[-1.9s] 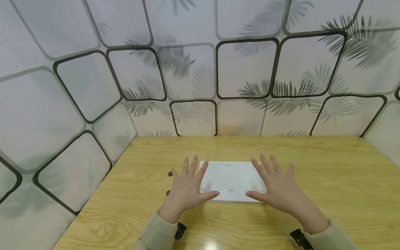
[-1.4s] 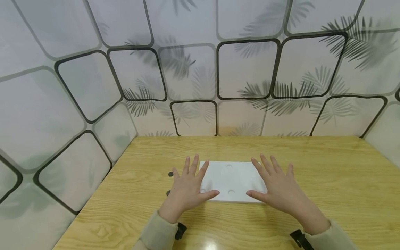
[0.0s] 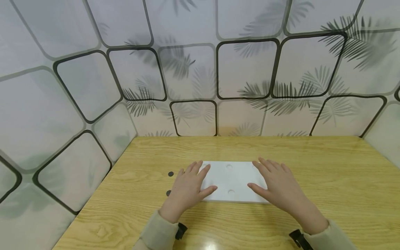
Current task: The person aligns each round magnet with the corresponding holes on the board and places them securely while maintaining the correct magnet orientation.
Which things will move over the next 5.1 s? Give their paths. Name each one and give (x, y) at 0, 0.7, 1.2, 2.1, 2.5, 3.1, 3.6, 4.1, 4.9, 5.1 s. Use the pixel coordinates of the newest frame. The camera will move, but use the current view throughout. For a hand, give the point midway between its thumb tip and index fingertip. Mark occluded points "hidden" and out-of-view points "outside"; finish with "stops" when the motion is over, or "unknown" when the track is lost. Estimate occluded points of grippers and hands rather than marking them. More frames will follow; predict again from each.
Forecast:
left hand: (214, 176) (213, 178) (210, 187) (209, 195) (207, 198) stops
right hand: (250, 173) (251, 174) (250, 175) (251, 174) (251, 173) (261, 173) (273, 174) (284, 178) (287, 192) (287, 194)

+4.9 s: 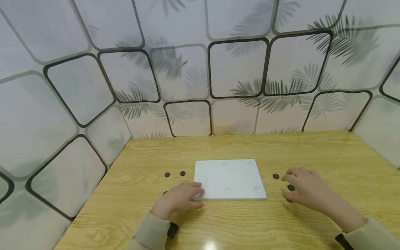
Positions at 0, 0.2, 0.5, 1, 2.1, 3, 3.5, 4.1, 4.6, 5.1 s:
round black magnet: (289, 201) (289, 201) (289, 201) (289, 201) (290, 198) (290, 198) (282, 193) (270, 188) (262, 187) (262, 188)
right hand: (281, 187) (280, 189) (282, 194) (283, 199) (289, 202) (289, 199) (282, 195) (272, 191) (265, 189) (263, 190)

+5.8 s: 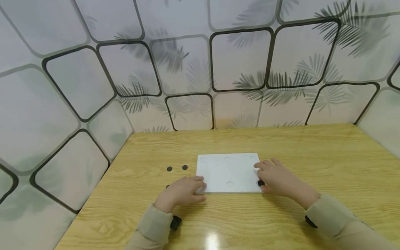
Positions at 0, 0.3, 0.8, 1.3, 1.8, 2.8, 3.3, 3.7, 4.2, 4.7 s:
right hand: (262, 186) (261, 186) (262, 187) (261, 186) (261, 187) (262, 186) (262, 185) (265, 182) (276, 180) (283, 181)

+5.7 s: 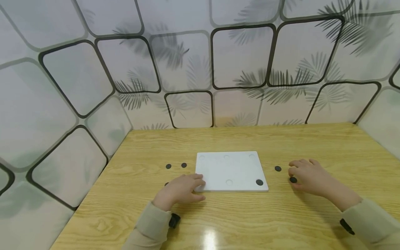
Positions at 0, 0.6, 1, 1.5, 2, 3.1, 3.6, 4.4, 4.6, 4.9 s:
round black magnet: (293, 180) (293, 180) (293, 180) (294, 181) (294, 181) (292, 180) (290, 176) (280, 168) (276, 165) (269, 163)
right hand: (290, 184) (290, 184) (291, 183) (292, 184) (292, 183) (293, 181) (290, 177) (281, 170) (277, 168) (271, 165)

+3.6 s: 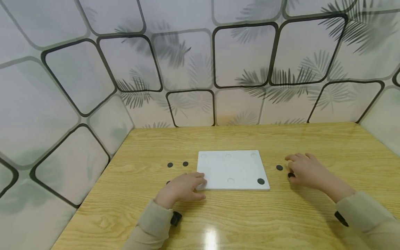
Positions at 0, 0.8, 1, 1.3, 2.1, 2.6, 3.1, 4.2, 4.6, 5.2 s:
round black magnet: (291, 175) (282, 167) (277, 165) (271, 162) (259, 155) (255, 155) stops
right hand: (292, 177) (282, 169) (279, 167) (273, 164) (260, 158) (256, 156) (254, 157) (255, 157) (259, 159) (268, 163)

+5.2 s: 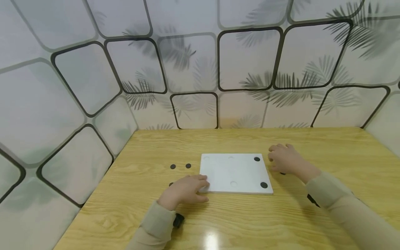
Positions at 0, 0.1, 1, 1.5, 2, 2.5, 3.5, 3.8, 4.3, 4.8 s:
round black magnet: (283, 173) (283, 173) (283, 171) (282, 171) (282, 171) (277, 167) (253, 159) (246, 159) (235, 158) (232, 158)
right hand: (272, 166) (274, 166) (281, 174) (282, 173) (284, 173) (279, 169) (255, 162) (249, 160) (237, 161) (233, 160)

